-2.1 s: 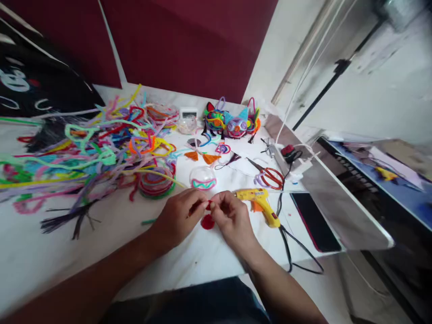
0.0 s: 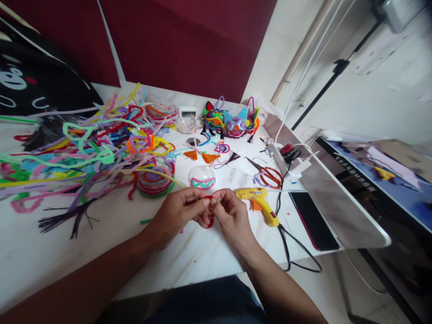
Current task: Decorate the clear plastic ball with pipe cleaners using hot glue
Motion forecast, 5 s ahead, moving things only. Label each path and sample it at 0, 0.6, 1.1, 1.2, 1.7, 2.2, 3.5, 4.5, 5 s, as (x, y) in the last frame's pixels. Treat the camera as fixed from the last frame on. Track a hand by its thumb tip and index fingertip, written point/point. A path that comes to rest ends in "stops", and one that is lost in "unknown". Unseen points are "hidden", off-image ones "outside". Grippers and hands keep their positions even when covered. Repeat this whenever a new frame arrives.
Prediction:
right hand: (210, 197)/(214, 203) (207, 202)/(212, 206) (209, 203)/(214, 206) (209, 201)/(213, 206) (207, 204)/(211, 208) (208, 206)/(211, 209) (210, 200)/(210, 204) (211, 199)/(210, 203) (208, 201)/(208, 206)

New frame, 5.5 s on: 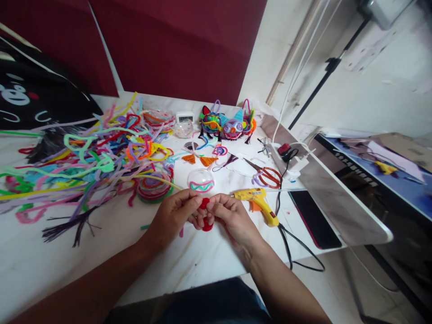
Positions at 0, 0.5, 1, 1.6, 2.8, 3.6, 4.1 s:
small red pipe cleaner coil: (205, 202) (205, 204) (205, 203) (227, 189) (203, 175) stops
left hand: (205, 198)/(204, 205) (205, 202)/(203, 208) (203, 198)/(204, 199) (188, 185)/(191, 184) (184, 184)/(188, 183) stops
right hand: (206, 205)/(208, 209) (207, 204)/(208, 207) (208, 204)/(209, 207) (228, 192)/(230, 192) (207, 177)/(207, 175) (203, 174)/(200, 172) (221, 166)/(217, 168)

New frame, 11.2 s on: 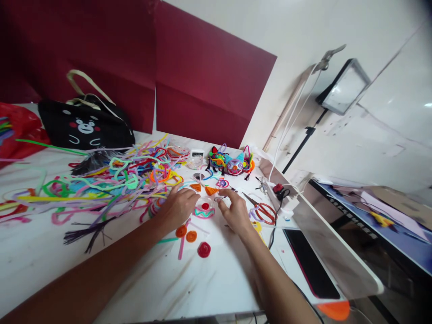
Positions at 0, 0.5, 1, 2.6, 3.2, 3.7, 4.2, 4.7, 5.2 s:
right hand: (221, 199)/(218, 192) (213, 211)/(214, 195) (206, 207)/(207, 200) (205, 206)/(204, 206) (206, 206)/(205, 208) (216, 202)/(212, 202) (216, 205)/(213, 205) stops

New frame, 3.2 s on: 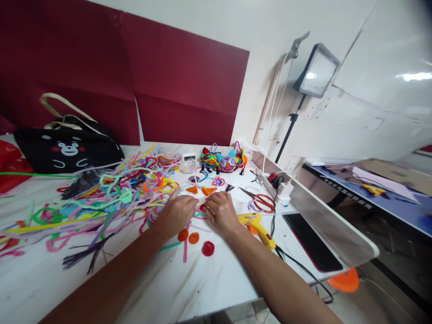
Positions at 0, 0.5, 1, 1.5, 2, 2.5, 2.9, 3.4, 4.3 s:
right hand: (203, 207)/(203, 209) (213, 201)/(210, 201) (214, 204)/(211, 204) (212, 206)/(209, 206) (212, 206)/(210, 206) (213, 206)/(211, 206) (214, 204)/(212, 205) (221, 205)/(210, 200) (204, 208)/(202, 207)

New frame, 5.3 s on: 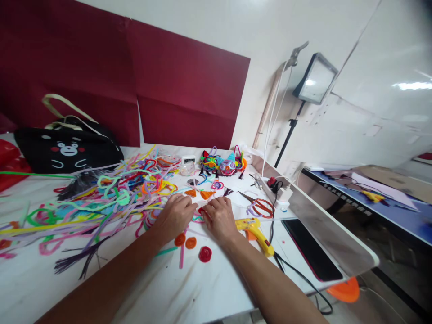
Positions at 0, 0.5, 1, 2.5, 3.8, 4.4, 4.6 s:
small red pipe cleaner coil: (201, 211) (201, 210) (202, 210) (202, 210) (202, 210) (211, 201) (210, 203)
clear plastic ball with wavy trim: (198, 214) (199, 213) (201, 214) (200, 213) (201, 213) (211, 205) (210, 207)
left hand: (194, 208)/(197, 213) (195, 210)/(197, 213) (196, 210)/(198, 213) (193, 204)/(197, 200) (192, 202)/(196, 198) (200, 200)/(196, 193) (200, 202)/(200, 197)
right hand: (202, 210)/(204, 214) (202, 210)/(204, 212) (207, 207)/(208, 210) (199, 222)/(203, 193) (199, 222)/(207, 188) (207, 215)/(220, 178) (206, 216)/(218, 180)

